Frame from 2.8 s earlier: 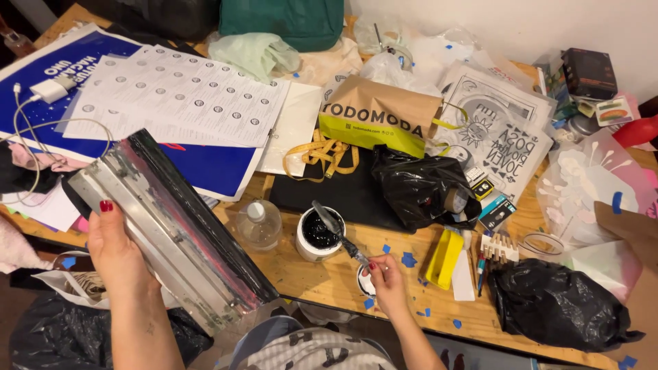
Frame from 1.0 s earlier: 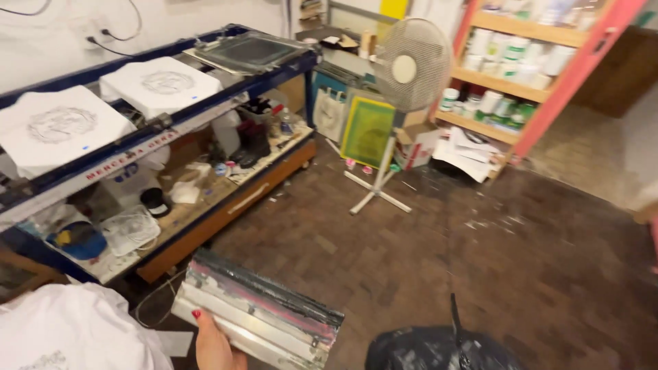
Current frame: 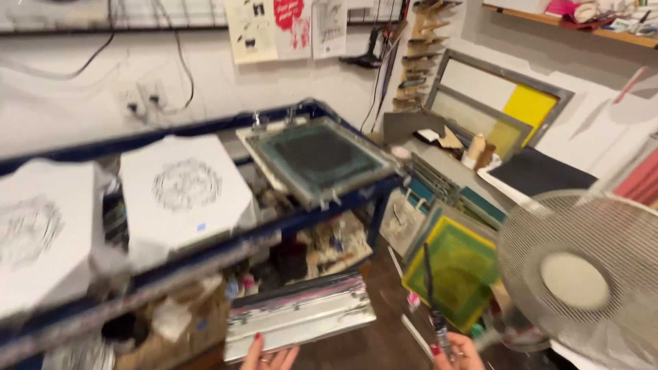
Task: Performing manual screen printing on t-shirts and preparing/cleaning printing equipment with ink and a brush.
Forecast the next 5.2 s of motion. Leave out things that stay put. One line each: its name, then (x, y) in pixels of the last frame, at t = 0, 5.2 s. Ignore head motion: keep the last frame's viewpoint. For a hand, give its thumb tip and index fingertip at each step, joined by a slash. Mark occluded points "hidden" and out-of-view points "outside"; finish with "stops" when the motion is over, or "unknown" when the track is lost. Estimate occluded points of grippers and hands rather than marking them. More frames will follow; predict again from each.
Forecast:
left hand: (261, 337)/(267, 332) outside
right hand: (433, 348)/(443, 335) outside

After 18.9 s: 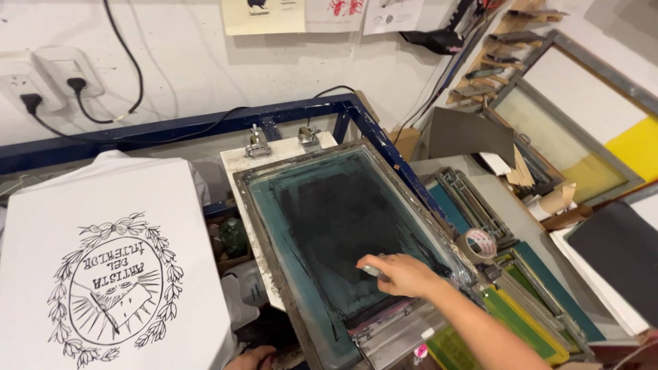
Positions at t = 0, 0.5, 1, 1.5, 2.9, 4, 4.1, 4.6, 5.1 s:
ink-stained knife: hidden hidden hidden (459, 281) (444, 271) (451, 273) (451, 273) (447, 273) (455, 271)
small spray bottle: (373, 271) (387, 260) (398, 252) (429, 240) (459, 255) (440, 229) (438, 229) (430, 225) (458, 243)
left hand: (272, 357)/(275, 347) (256, 359)/(260, 342) outside/(345, 354) (359, 361)/(347, 342) (491, 307)/(483, 298) (486, 294)/(476, 303) (485, 295)/(477, 303) (482, 299)/(474, 304) (494, 300)/(489, 293)
right hand: (381, 281)/(360, 268) (396, 266)/(371, 255) (403, 255)/(383, 254) (431, 246)/(415, 241) (461, 257)/(448, 259) (447, 235)/(426, 234) (444, 234)/(424, 235) (437, 229)/(418, 227) (467, 246)/(445, 251)

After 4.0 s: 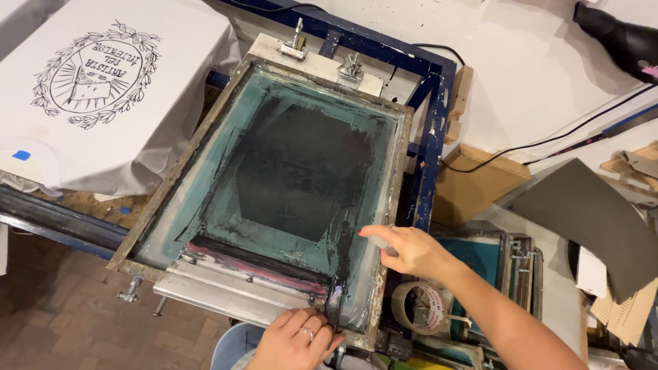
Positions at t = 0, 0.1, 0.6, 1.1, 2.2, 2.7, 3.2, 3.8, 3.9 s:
ink-stained knife: (337, 286) (337, 285) (337, 285) (343, 288) (347, 320) (347, 320) (347, 320) hidden hidden
small spray bottle: (380, 242) (377, 239) (377, 230) (382, 270) (319, 271) (284, 258) (241, 247) (216, 238) (214, 236)
left hand: (344, 338)/(325, 336) (343, 339)/(325, 336) (343, 342)/(328, 336) (347, 353)/(351, 342) (261, 335)/(257, 317) (229, 329)/(225, 311) (197, 329)/(196, 319) (188, 322)/(190, 313) (188, 321)/(191, 313)
right hand: (382, 252)/(360, 233) (379, 249)/(357, 231) (381, 240)/(363, 221) (389, 282)/(360, 264) (330, 275)/(299, 267) (296, 264)/(267, 253) (257, 253)/(222, 239) (228, 244)/(200, 233) (229, 243)/(193, 227)

